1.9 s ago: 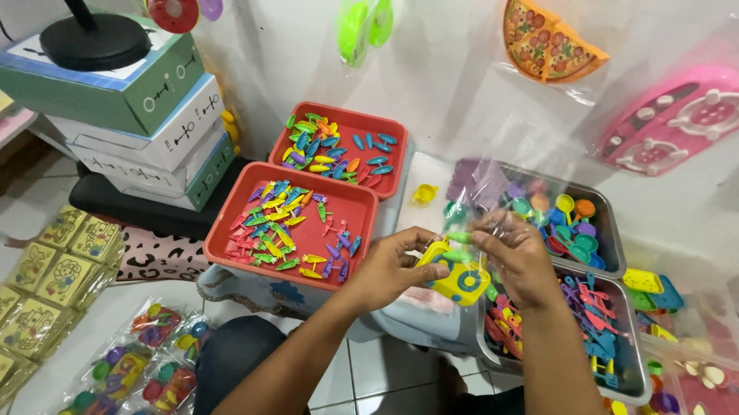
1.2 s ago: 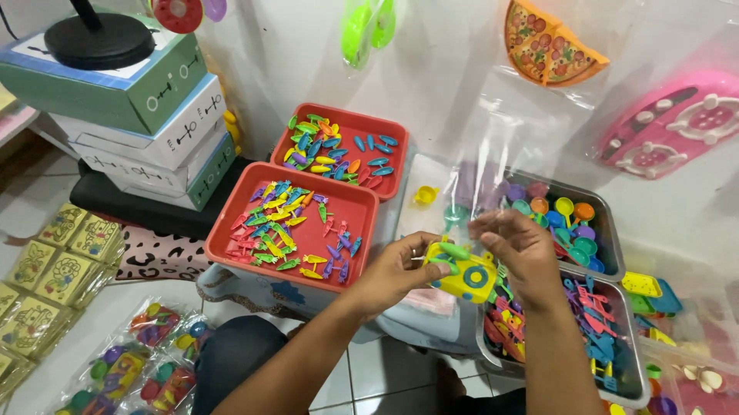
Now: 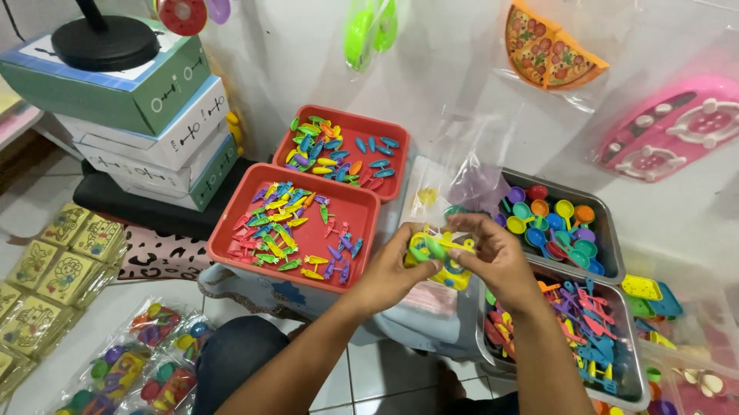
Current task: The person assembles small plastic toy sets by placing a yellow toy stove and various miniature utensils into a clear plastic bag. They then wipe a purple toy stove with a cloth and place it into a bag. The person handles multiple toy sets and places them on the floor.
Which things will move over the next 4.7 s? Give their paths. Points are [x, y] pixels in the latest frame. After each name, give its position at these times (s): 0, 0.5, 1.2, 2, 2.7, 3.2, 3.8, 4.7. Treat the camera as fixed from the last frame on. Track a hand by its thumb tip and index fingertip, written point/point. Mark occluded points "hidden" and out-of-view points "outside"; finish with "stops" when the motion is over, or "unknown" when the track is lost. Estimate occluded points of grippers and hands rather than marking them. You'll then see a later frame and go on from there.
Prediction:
clear plastic bag: [460, 198] [467, 189] [431, 237] [434, 234] [507, 253] [500, 253] [488, 274] [452, 234]
yellow toy stove: [441, 259] [442, 256] [416, 291] [405, 288] [469, 283] [462, 283] [469, 312] [430, 268]
blue toy utensil piece: hidden hidden hidden hidden [560, 254] [529, 252] [510, 262] [453, 240]
left hand: [436, 270]/[433, 234] [438, 276]/[436, 239] [418, 226]/[430, 219] [421, 228]/[436, 222] [475, 275]/[484, 268] [472, 268]/[486, 260] [481, 311]/[487, 250] [459, 267]/[452, 227]
right hand: [447, 255]/[452, 221] [444, 260]/[451, 224] [464, 281]/[450, 255] [485, 214]/[476, 211] [581, 259]/[588, 243] [551, 254]/[550, 242] [538, 272]/[537, 260] [459, 258]/[466, 257]

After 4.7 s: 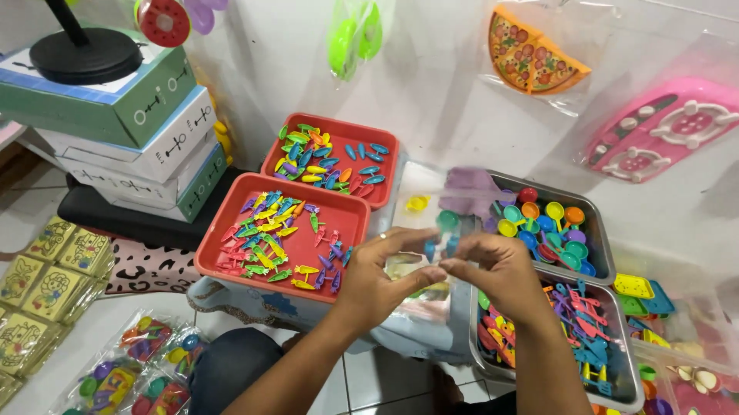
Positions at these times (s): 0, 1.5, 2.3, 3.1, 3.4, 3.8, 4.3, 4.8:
clear plastic bag: [439, 242] [473, 199] [459, 203] [453, 223] [456, 213] [447, 215] [430, 191] [454, 204]
yellow toy stove: [416, 277] [417, 266] [428, 279] [427, 284] [423, 280] [427, 274] [414, 258] [414, 265]
blue toy utensil piece: [440, 248] [465, 237] [448, 251] [455, 260] [450, 260] [443, 254] [434, 247] [435, 258]
left hand: [444, 275]/[437, 236] [432, 269]/[433, 259] [432, 296]/[435, 253] [431, 297]/[435, 257] [428, 293]/[431, 245] [433, 284]/[433, 239] [420, 276]/[420, 229] [421, 283]/[421, 236]
right hand: [447, 265]/[454, 264] [440, 276]/[444, 250] [461, 257]/[457, 245] [452, 263]/[454, 237] [442, 274]/[445, 250] [441, 254]/[446, 239] [430, 275]/[432, 238] [445, 251]/[439, 239]

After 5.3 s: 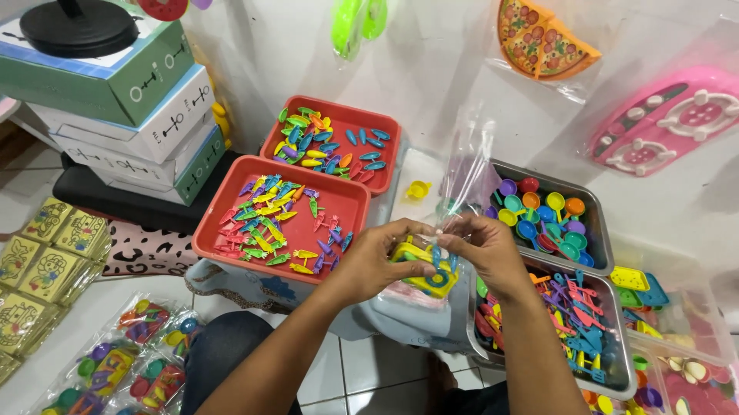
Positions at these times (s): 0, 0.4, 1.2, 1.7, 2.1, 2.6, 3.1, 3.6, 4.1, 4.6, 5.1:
clear plastic bag: [454, 207] [448, 184] [443, 195] [441, 203] [433, 226] [407, 234] [411, 216] [428, 217] [445, 245] [434, 251] [422, 238]
yellow toy stove: [425, 267] [418, 253] [416, 250] [434, 254] [407, 287] [393, 268] [388, 260] [395, 263] [411, 276] [414, 284] [399, 279]
small yellow toy pot: [418, 189] [418, 189] [418, 189] [418, 189] [418, 189] [418, 189] [418, 189] [508, 160] [515, 212] [456, 231] [421, 221]
left hand: [429, 273]/[430, 232] [422, 256]/[421, 216] [426, 257]/[424, 220] [436, 263]/[431, 221] [415, 223]/[423, 207] [406, 215]/[408, 202] [405, 220]/[406, 207] [413, 225]/[414, 212] [434, 253]/[432, 240] [440, 270]/[442, 230] [423, 245]/[425, 217]
right hand: [442, 239]/[442, 227] [455, 235]/[460, 217] [435, 252]/[440, 223] [455, 239]/[450, 228] [435, 288]/[426, 264] [434, 182]/[434, 172] [427, 192]/[427, 173] [521, 185]/[529, 157] [524, 215]/[549, 214] [466, 231]/[475, 227] [426, 268]/[494, 161]

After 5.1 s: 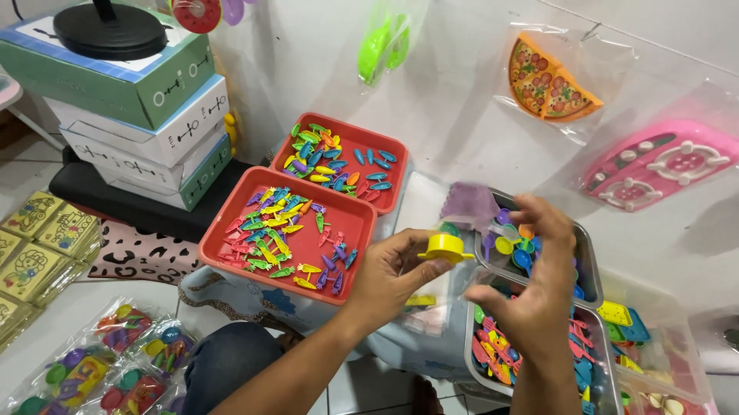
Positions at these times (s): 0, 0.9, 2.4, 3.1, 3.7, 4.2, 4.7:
clear plastic bag: [445, 263] [434, 259] [452, 203] [481, 259] [509, 274] [500, 258] [498, 240]
yellow toy stove: [420, 301] [411, 294] [403, 282] [422, 296] [439, 310] [437, 302] [451, 300]
small yellow toy pot: [445, 247] [428, 256] [399, 256] [419, 281] [437, 295] [434, 285] [444, 279]
teal toy frying pan: [449, 229] [449, 229] hidden [643, 270] [510, 276] [510, 259] [509, 246]
left hand: [446, 270]/[447, 243] [439, 265]/[430, 204] [419, 274]/[421, 244] [435, 300]/[441, 273] [453, 315]/[458, 290] [455, 304]/[456, 277] [468, 299]/[468, 271]
right hand: [458, 292]/[521, 198] [468, 255]/[471, 248] [459, 255]/[450, 248] [675, 278]/[724, 275] [593, 274]/[613, 252] unknown

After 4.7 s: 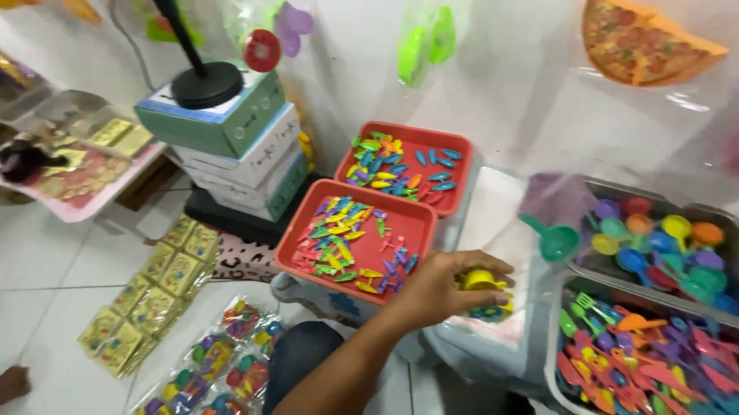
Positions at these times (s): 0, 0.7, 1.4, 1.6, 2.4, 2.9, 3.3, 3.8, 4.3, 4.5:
clear plastic bag: [543, 236] [520, 277] [487, 217] [483, 217] [471, 251] [491, 263] [508, 267] [482, 233] stops
yellow toy stove: [487, 303] [479, 332] [464, 290] [466, 283] [462, 270] [487, 289] [506, 301] [480, 261] [489, 261] [489, 263]
blue toy utensil piece: hidden hidden hidden hidden hidden hidden [517, 303] [493, 264] [502, 263] [504, 264]
small yellow toy pot: [479, 280] [478, 296] [464, 273] [462, 267] [457, 259] [472, 268] [482, 259] [457, 227] [467, 228] [468, 230]
teal toy frying pan: [558, 243] [509, 321] [490, 282] [488, 279] [482, 274] [503, 284] [519, 269] [490, 230] [499, 231] [498, 232]
left hand: [506, 303]/[508, 272] [496, 318]/[506, 293] [453, 240]/[476, 236] [448, 235]/[464, 230] [449, 233]/[441, 227] [458, 256]/[434, 223] [488, 303]/[488, 275] [472, 268]/[471, 246] [481, 294]/[478, 252] [475, 282]/[470, 255]

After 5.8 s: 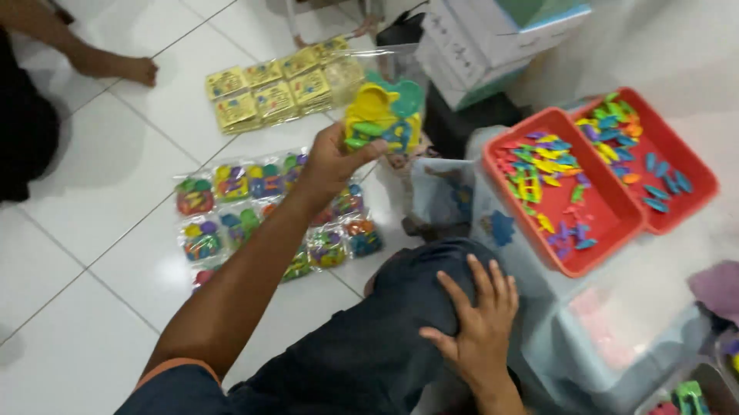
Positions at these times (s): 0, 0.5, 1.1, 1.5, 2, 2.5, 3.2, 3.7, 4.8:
clear plastic bag: [385, 104] [280, 192] [220, 213] [244, 218] [261, 216] [234, 221] [239, 175] [245, 178] hidden
yellow toy stove: [382, 131] [284, 203] [223, 222] [246, 226] [263, 224] [237, 228] [241, 182] [248, 187] hidden
small yellow toy pot: [372, 100] [269, 189] [209, 210] [234, 212] [253, 211] [220, 215] [229, 170] [237, 173] hidden
teal toy frying pan: [405, 98] [286, 183] [225, 203] [249, 205] [266, 206] [231, 208] [241, 165] [251, 168] hidden
left hand: [382, 151]/[380, 135] [282, 206]/[278, 207] [226, 226]/[219, 223] [249, 226]/[239, 227] [263, 227]/[256, 228] [236, 227]/[229, 233] [247, 184]/[231, 183] [248, 189]/[226, 189] [472, 188]/[480, 154]
right hand: [429, 327]/[444, 272] [436, 312]/[449, 279] [506, 307]/[502, 298] [505, 306]/[500, 295] [508, 308]/[498, 302] [476, 329]/[486, 297] [497, 309]/[488, 302] [490, 317]/[478, 302] [575, 190]/[609, 148]

